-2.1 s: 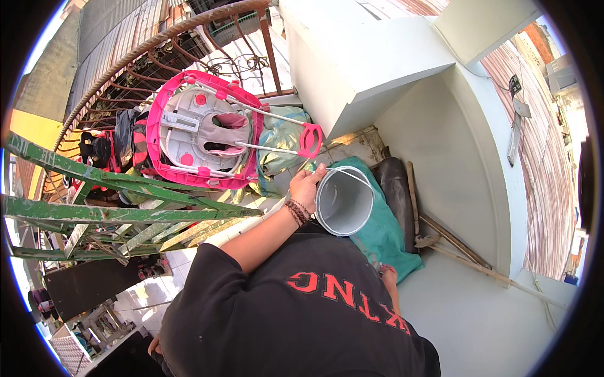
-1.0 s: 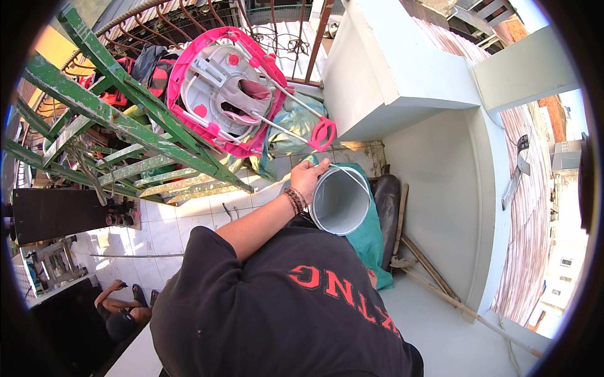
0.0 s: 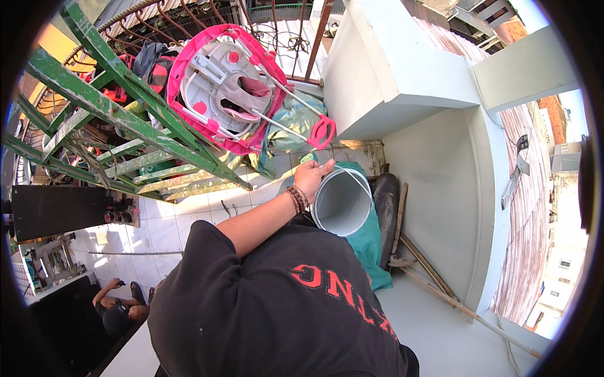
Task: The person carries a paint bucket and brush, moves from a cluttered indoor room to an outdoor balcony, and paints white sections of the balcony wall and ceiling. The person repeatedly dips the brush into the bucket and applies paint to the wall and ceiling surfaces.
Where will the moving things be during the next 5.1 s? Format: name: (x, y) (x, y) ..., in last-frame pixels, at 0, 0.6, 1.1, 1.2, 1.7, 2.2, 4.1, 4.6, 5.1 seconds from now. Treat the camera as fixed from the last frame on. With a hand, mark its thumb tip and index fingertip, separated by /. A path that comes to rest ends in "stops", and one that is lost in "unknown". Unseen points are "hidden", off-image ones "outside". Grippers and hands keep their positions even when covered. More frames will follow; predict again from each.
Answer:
grey paint bucket with white handle: (341, 202) (341, 204) (340, 204) (339, 202) (339, 204) (343, 202) (378, 209) (375, 216) (375, 214)
paintbrush with red-tipped handle: hidden (413, 228) (360, 218) (355, 217) (343, 217) (356, 219) (363, 219) (360, 228) (368, 213)
left hand: (332, 161)/(324, 168) (334, 163)/(327, 170) (330, 164)/(323, 171) (327, 162)/(320, 169) (330, 159)/(323, 168) (338, 155)/(330, 163) (375, 154)/(364, 164) (373, 168)/(361, 176) (371, 165)/(359, 173)
right hand: (356, 273)/(355, 270) (417, 240)/(417, 235) (368, 228)/(367, 221) (360, 226)/(360, 220) (344, 225)/(344, 221) (355, 229)/(355, 225) (376, 227)/(363, 220) (371, 237)/(359, 231) (368, 221)/(369, 215)

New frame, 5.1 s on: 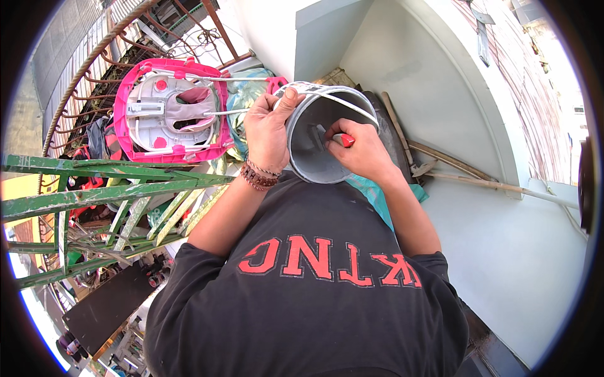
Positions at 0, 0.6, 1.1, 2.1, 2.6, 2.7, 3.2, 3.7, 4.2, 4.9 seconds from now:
grey paint bucket with white handle: (327, 134) (336, 116) (341, 100) (223, 89) (203, 96) (203, 100) (206, 92) (205, 95) stops
paintbrush with red-tipped handle: (331, 138) (361, 131) (424, 98) (415, 21) (404, 2) (404, 5) outside (428, 34) outside outside
left hand: (287, 89)/(285, 104) (282, 70)/(288, 84) (296, 53)/(305, 64) (186, 63)/(195, 72) (168, 76)/(170, 87) (166, 78)/(169, 88) (174, 70)/(177, 80) stops
right hand: (335, 145)/(334, 139) (379, 134)/(375, 129) (450, 127)/(448, 114) (417, 32)/(420, 30) (400, 7)/(402, 5) (397, 9)/(399, 6) (391, 2)/outside (418, 33)/(421, 31) (389, 2)/outside (392, 8)/(393, 3)

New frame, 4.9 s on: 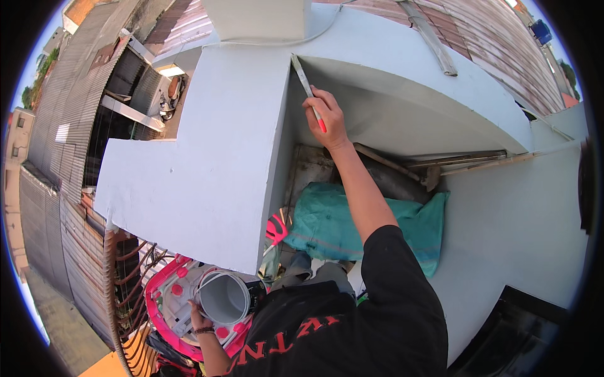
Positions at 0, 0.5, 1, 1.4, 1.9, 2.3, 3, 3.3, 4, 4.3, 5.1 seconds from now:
grey paint bucket with white handle: (229, 298) (230, 299) (227, 298) (228, 293) (235, 281) (237, 282) (260, 285) (298, 280) (392, 272) (376, 289) (345, 297)
paintbrush with red-tipped handle: (307, 89) (365, 100) (330, 94) (400, 114) (360, 107) (457, 125) (490, 144) (417, 153) (379, 259) (359, 266) (353, 294)
left hand: (188, 298)/(198, 303) (186, 297)/(197, 303) (185, 297)/(196, 303) (185, 282)/(193, 291) (192, 273)/(204, 271) (195, 275)/(204, 282) (215, 282)/(228, 278) (253, 272)/(263, 272) (349, 267)/(349, 266) (334, 277)/(333, 279) (309, 276)/(310, 279)
right hand: (317, 105)/(315, 102) (363, 113)/(363, 110) (320, 105)/(322, 100) (393, 123)/(395, 120) (368, 120)/(370, 117) (440, 123)/(443, 122) (476, 140)/(479, 140) (424, 163)/(425, 161) (389, 259)/(380, 261) (371, 266)/(360, 269) (366, 295)/(356, 293)

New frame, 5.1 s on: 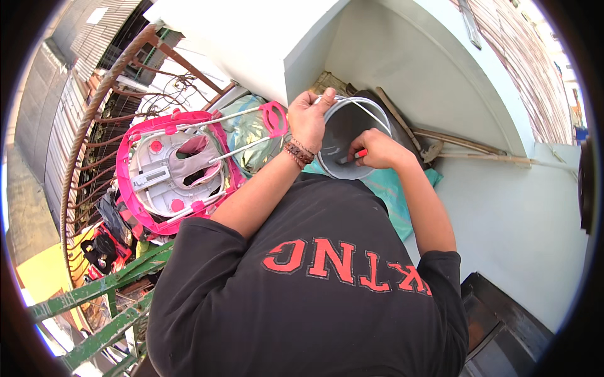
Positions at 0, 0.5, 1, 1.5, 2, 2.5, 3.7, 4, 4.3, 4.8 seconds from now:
grey paint bucket with white handle: (350, 138) (336, 126) (360, 133) (401, 123) (369, 116) (356, 117) (360, 122) (353, 121) (354, 118) (354, 116)
paintbrush with red-tipped handle: (351, 156) (371, 120) (384, 131) (464, 122) (496, 111) (500, 121) (508, 123) (476, 76) (496, 101) (493, 91)
left hand: (330, 90)/(326, 102) (341, 85)/(331, 102) (333, 99)/(333, 111) (363, 80)/(375, 94) (330, 69)/(336, 87) (313, 74)/(318, 94) (320, 79)/(326, 99) (311, 79)/(315, 99) (310, 75)/(325, 89) (309, 74)/(315, 93)
right hand: (363, 162)/(354, 157) (361, 128)/(369, 126) (377, 134)/(380, 131) (478, 135)/(473, 129) (488, 108)/(490, 110) (495, 122)/(497, 122) (500, 114)/(500, 114) (475, 84)/(476, 83) (487, 101)/(489, 101) (479, 91)/(483, 93)

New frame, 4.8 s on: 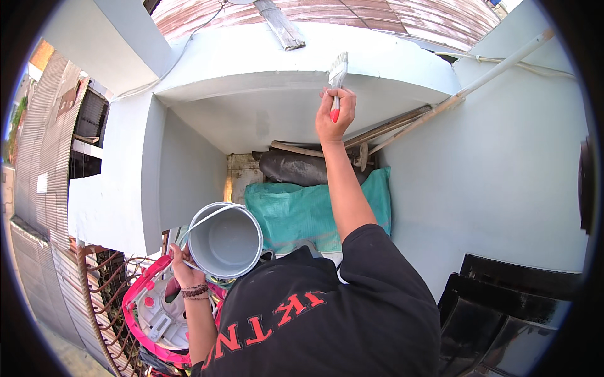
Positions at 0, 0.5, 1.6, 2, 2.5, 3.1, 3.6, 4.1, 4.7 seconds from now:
grey paint bucket with white handle: (226, 240) (228, 240) (230, 234) (230, 234) (226, 230) (241, 234) (254, 240) (256, 250) (253, 252)
paintbrush with red-tipped handle: (337, 80) (321, 97) (301, 83) (230, 103) (238, 111) (280, 82) (325, 92) (373, 91) (344, 112)
left hand: (169, 245)/(183, 255) (172, 241)/(184, 253) (174, 238)/(194, 229) (174, 233)/(193, 228) (173, 222)/(184, 237) (184, 231)/(197, 242) (198, 240)/(213, 254) (201, 251)/(215, 262) (200, 253)/(212, 250)
right hand: (322, 98)/(326, 96) (315, 110)/(318, 107) (296, 97)/(296, 96) (246, 109)/(246, 105) (256, 115)/(255, 110) (291, 87)/(289, 84) (336, 98)/(336, 95) (370, 100)/(374, 98) (360, 113)/(362, 111)

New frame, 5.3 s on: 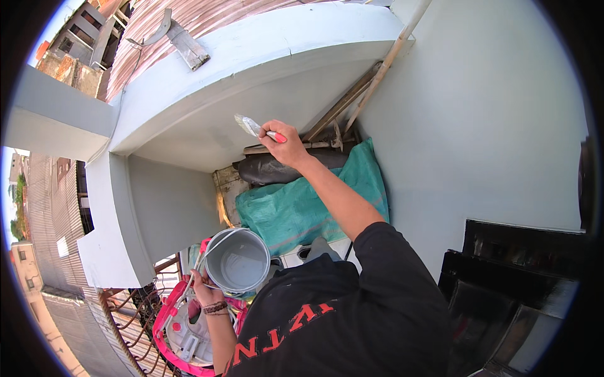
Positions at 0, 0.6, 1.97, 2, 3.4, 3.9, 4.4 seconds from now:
grey paint bucket with white handle: (237, 260) (239, 243) (253, 212) (251, 211) (273, 227) (244, 241) (230, 247)
paintbrush with red-tipped handle: (257, 129) (326, 188) (346, 259) (344, 256) (280, 248) (253, 231) (249, 225)
left hand: (190, 268)/(205, 261) (194, 248)/(207, 242) (213, 182)/(228, 188) (212, 180)/(227, 187) (211, 183)/(222, 193) (182, 201)/(195, 208) (173, 210)/(185, 217)
right hand: (264, 138)/(266, 135) (334, 188)/(335, 185) (347, 263)/(351, 259) (347, 259)/(351, 256) (288, 259)/(286, 252) (267, 239)/(253, 235) (258, 234)/(249, 228)

